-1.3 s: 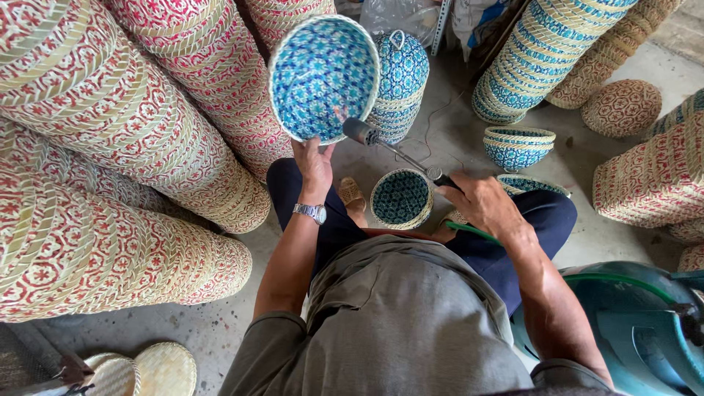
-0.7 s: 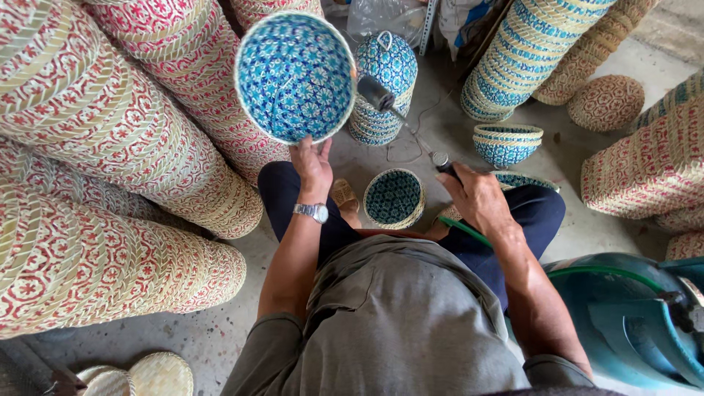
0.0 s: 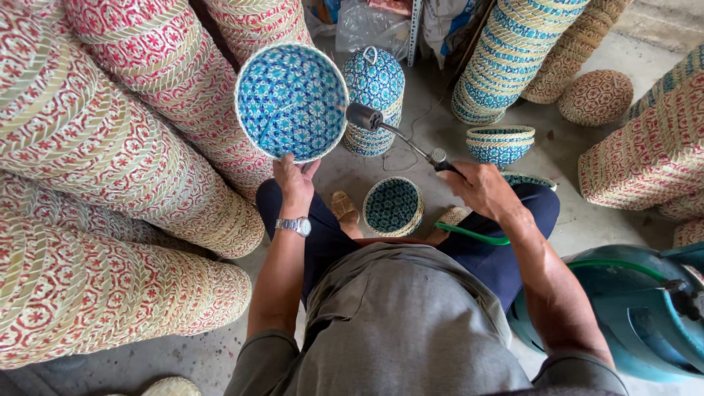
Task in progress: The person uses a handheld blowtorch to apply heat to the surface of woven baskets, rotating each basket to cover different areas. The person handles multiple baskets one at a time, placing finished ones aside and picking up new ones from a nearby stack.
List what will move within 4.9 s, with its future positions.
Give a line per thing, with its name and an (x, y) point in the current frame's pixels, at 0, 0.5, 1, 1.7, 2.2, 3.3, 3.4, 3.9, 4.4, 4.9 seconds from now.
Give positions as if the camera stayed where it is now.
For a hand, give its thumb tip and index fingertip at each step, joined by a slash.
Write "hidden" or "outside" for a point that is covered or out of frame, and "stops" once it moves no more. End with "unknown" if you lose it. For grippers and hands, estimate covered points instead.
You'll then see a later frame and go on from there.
blowtorch with green hose: (409, 142) (422, 134) (433, 122) (393, 148) (445, 98) (440, 128) (413, 149) (441, 143) (431, 157) (446, 102)
blue patterned woven basket with loop: (292, 102) (302, 95) (313, 98) (359, 109) (381, 162) (312, 104) (304, 96) (309, 91) (313, 97) (337, 119)
left hand: (291, 153)/(285, 144) (278, 138)/(279, 134) (271, 118)/(272, 115) (311, 107)/(309, 125) (330, 135)/(326, 148) (270, 130)/(279, 118) (267, 123)/(273, 111) (258, 112)/(267, 102) (265, 125)/(274, 110) (295, 132)/(295, 121)
right hand: (443, 173)/(453, 179) (451, 167)/(462, 183) (460, 162)/(469, 185) (427, 173)/(437, 174) (436, 149)/(453, 158) (469, 164)/(476, 186) (455, 179)/(466, 198) (476, 168)/(488, 185) (470, 175)/(482, 193) (475, 140)/(482, 159)

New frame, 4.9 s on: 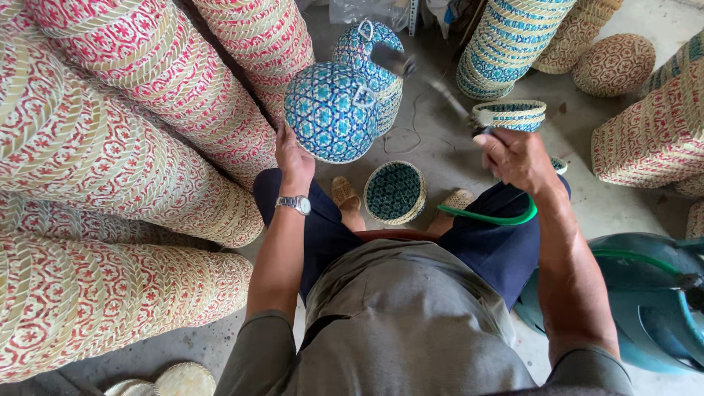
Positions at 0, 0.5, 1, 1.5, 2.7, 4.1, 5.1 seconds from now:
blowtorch with green hose: (447, 96) (486, 40) (468, 24) (460, 30) (474, 40) (438, 121) (484, 112)
blue patterned woven basket with loop: (331, 112) (351, 52) (359, 57) (361, 47) (368, 53) stops
blue patterned woven basket with loop: (394, 192) (394, 192) (394, 192) (394, 192) (395, 188) (407, 169) (385, 136)
left hand: (288, 126)/(287, 113) (312, 66)/(316, 55) (334, 57)/(318, 55) (358, 25)/(355, 16) (393, 192)/(390, 194) (410, 160)/(411, 168) (350, 137)/(352, 126)
right hand: (478, 138)/(486, 158) (495, 82)/(491, 107) (476, 63)/(472, 85) (466, 64)/(465, 84) (476, 78)/(478, 90) (415, 173)/(448, 172) (468, 160)/(473, 170)

